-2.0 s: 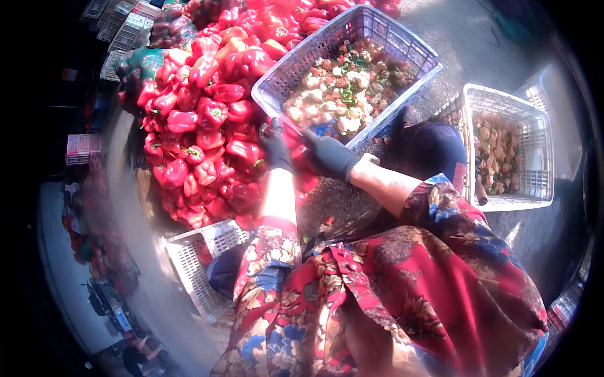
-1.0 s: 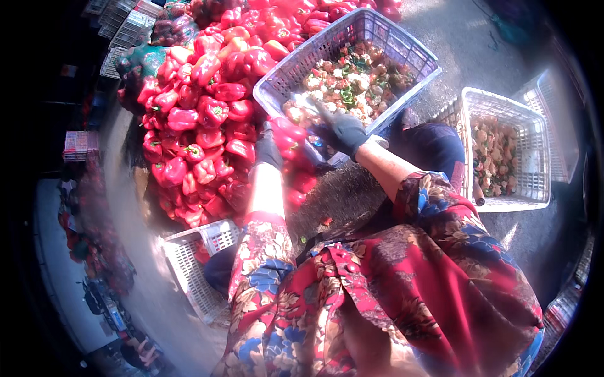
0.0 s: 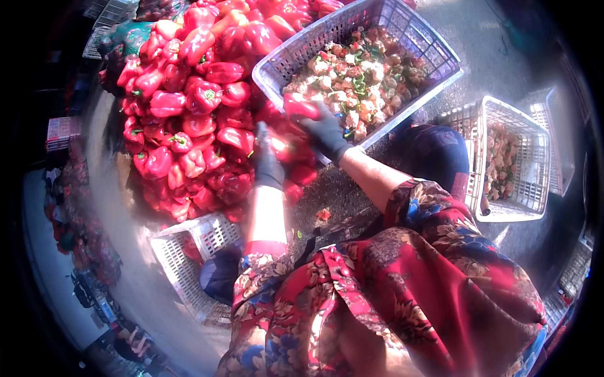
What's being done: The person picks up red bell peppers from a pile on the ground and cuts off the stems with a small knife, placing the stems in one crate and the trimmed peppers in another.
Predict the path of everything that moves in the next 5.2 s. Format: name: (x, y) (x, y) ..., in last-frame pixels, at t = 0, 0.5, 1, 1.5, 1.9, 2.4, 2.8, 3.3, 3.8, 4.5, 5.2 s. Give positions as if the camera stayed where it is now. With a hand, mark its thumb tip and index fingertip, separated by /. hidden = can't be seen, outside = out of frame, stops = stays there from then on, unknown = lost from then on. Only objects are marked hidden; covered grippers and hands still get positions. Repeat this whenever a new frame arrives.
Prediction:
small knife: hidden hidden hidden hidden hidden (314, 123) (322, 110) (331, 96) (339, 83) (174, 183) (275, 135)
red bell pepper: (286, 139) (295, 137) (292, 135) (290, 125) (290, 130) (297, 135) (302, 131) (298, 138) (293, 148) (162, 232) hidden
left hand: (265, 126)/(279, 127) (281, 120)/(286, 117) (289, 134)/(285, 118) (278, 121)/(293, 116) (290, 126)/(277, 122) (283, 128)/(274, 118) (289, 129)/(276, 119) (294, 134)/(277, 119) (278, 144)/(264, 128) (164, 221)/(163, 211) (226, 175)/(207, 189)
right hand: (296, 119)/(304, 107) (298, 117)/(295, 116) (304, 123)/(302, 109) (292, 137)/(297, 119) (298, 129)/(300, 132) (307, 130)/(304, 133) (315, 134)/(323, 126) (311, 135)/(311, 119) (332, 88)/(350, 67) (178, 188)/(182, 168) (362, 104)/(362, 105)

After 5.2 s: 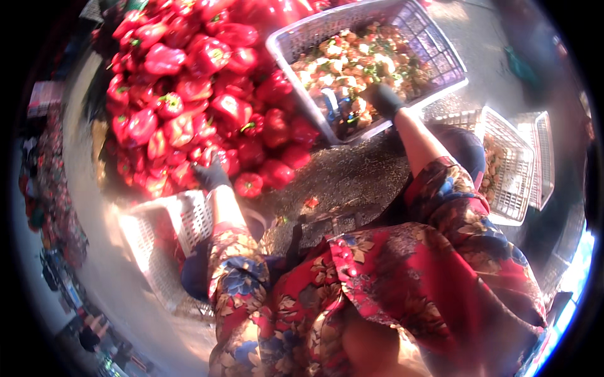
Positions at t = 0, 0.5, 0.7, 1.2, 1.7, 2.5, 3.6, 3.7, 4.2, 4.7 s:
small knife: (286, 108) (339, 102) (337, 100) (330, 99) (340, 47) (320, 91) (318, 59) (320, 59) (322, 75) hidden
red bell pepper: (211, 158) (209, 156) (207, 159) (219, 139) (290, 87) (302, 85) (302, 74) (309, 71) (310, 90) (299, 101)
left hand: (217, 148)/(194, 161) (222, 151)/(195, 164) (204, 156)/(199, 163) (224, 147)/(214, 136) (283, 86)/(266, 74) (282, 71)/(291, 72) (288, 73)/(291, 70) (291, 70)/(301, 68) (298, 84)/(306, 88) (290, 89)/(283, 92)
right hand: (372, 97)/(372, 98) (341, 110)/(344, 109) (341, 105)/(340, 108) (331, 105)/(333, 102) (342, 60)/(334, 64) (316, 109)/(318, 104) (309, 68)/(311, 56) (309, 70)/(309, 62) (307, 91)/(318, 73) (305, 91)/(309, 83)

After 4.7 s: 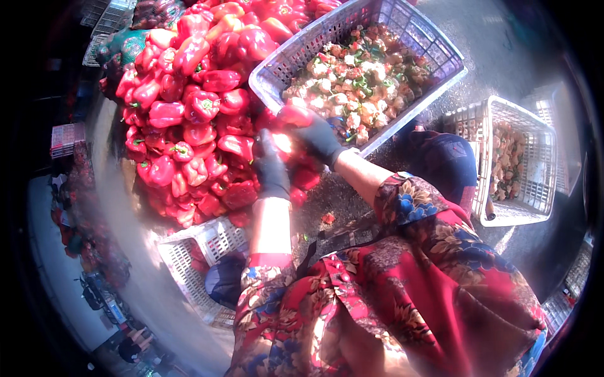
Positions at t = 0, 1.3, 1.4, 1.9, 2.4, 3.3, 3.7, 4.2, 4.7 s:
small knife: hidden hidden hidden (168, 169) (277, 126) (312, 134) (292, 151) (279, 161) (286, 167)
red bell pepper: (286, 137) (285, 137) (275, 145) (242, 181) (254, 165) (282, 164) (269, 170) (269, 169) (263, 169)
left hand: (271, 130)/(272, 129) (266, 131)/(282, 126) (257, 142)/(272, 134) (220, 185)/(231, 168) (267, 158)/(239, 148) (251, 149)/(260, 134) (239, 158)/(248, 139) (248, 161)/(243, 140) (242, 150)/(249, 138)
right hand: (287, 128)/(292, 115) (303, 112)/(301, 113) (293, 112)/(293, 107) (167, 195)/(174, 171) (265, 151)/(263, 148) (299, 157)/(284, 161) (288, 164)/(283, 154) (277, 194)/(275, 174) (283, 201)/(279, 176)

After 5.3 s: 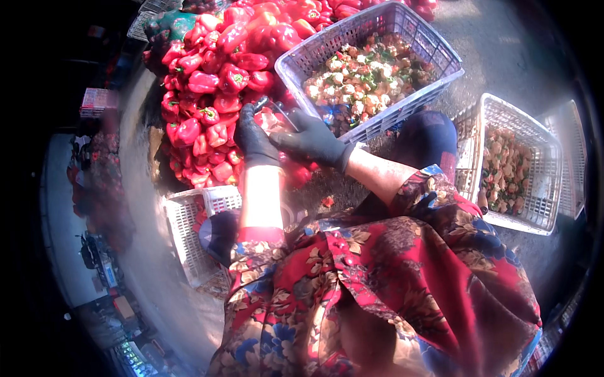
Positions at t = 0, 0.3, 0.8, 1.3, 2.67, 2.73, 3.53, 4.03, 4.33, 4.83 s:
small knife: (285, 118) (286, 124) (286, 122) (359, 91) (333, 88) (333, 88) (326, 93) (303, 108) (309, 102) (314, 107)
red bell pepper: (271, 123) (273, 126) (282, 131) (186, 185) hidden hidden hidden hidden hidden hidden
large red bell pepper: (296, 174) (296, 174) (296, 174) (296, 174) (301, 175) (303, 177) (306, 161) (294, 138) (293, 105) (297, 91)
left hand: (248, 107)/(260, 101) (256, 109)/(273, 104) (267, 115)/(284, 114) (174, 179)/(179, 174) (309, 176)/(286, 178) (311, 178)/(289, 179) (305, 158)/(305, 160) (285, 132)/(279, 124) (294, 106)/(278, 95) (278, 81)/(269, 91)
right hand: (274, 138)/(284, 132) (276, 145)/(275, 131) (280, 142)/(279, 147) (353, 84)/(348, 85) (329, 95)/(328, 104) (328, 95)/(327, 104) (322, 98)/(320, 106) (305, 116)/(311, 124) (312, 122)/(311, 118) (319, 113)/(323, 112)

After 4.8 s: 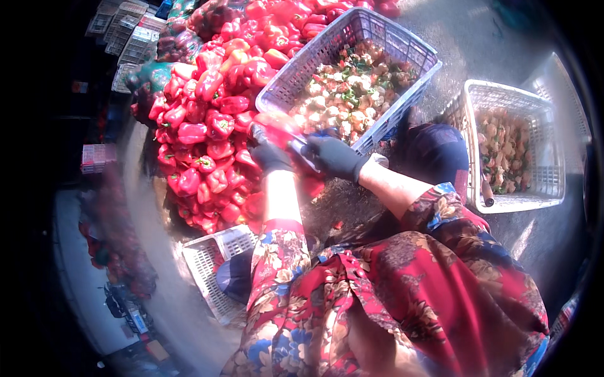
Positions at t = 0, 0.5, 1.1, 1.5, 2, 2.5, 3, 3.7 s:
small knife: (298, 144) (312, 120) (320, 127) (319, 121) (297, 135) (295, 149) (299, 141) hidden
large red bell pepper: (278, 132) (292, 136) (289, 152) (283, 151) (279, 153) (288, 149) (289, 144) (303, 147)
left hand: (258, 125)/(253, 135) (272, 133)/(267, 136) (272, 144)/(287, 136) (298, 152)/(288, 145) (263, 158)/(284, 149) (266, 148)/(285, 142) (270, 144)/(286, 140) (291, 156)/(289, 154)
right hand: (304, 149)/(308, 146) (297, 141)/(297, 137) (303, 136)/(302, 142) (304, 123)/(299, 133) (291, 144)/(290, 131) (287, 167)/(283, 159) (288, 152)/(286, 152) (304, 153)/(297, 156)

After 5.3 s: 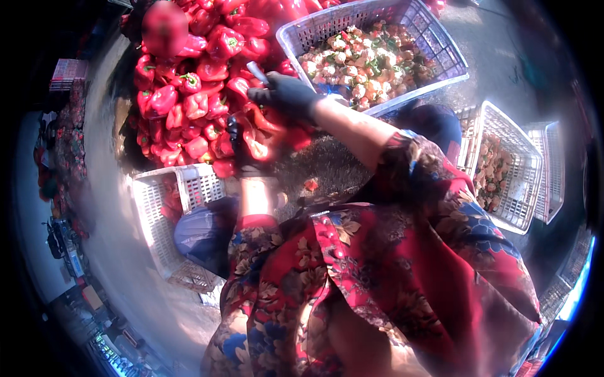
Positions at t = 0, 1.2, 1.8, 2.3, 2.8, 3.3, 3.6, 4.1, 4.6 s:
small knife: (258, 74) (337, 52) (310, 82) (300, 94) (308, 97) (315, 99) (318, 87) (324, 65) (322, 67)
red bell pepper: hidden (250, 176) (255, 169) (276, 137) (304, 84) (307, 89) (314, 88) (316, 78) (305, 91)
left hand: (222, 134)/(237, 123) (261, 154)/(254, 161) (278, 156)/(268, 158) (269, 132)/(264, 127) (306, 79)/(297, 66) (294, 70)/(297, 70) (304, 65)/(293, 68) (304, 65)/(303, 67) (288, 76)/(287, 78)
right hand: (256, 97)/(263, 87) (335, 65)/(325, 63) (317, 89)/(314, 98) (308, 103)/(308, 112) (315, 95)/(314, 98) (314, 125)/(315, 120) (315, 116)/(316, 117) (312, 82)/(325, 64) (310, 74)/(316, 65)

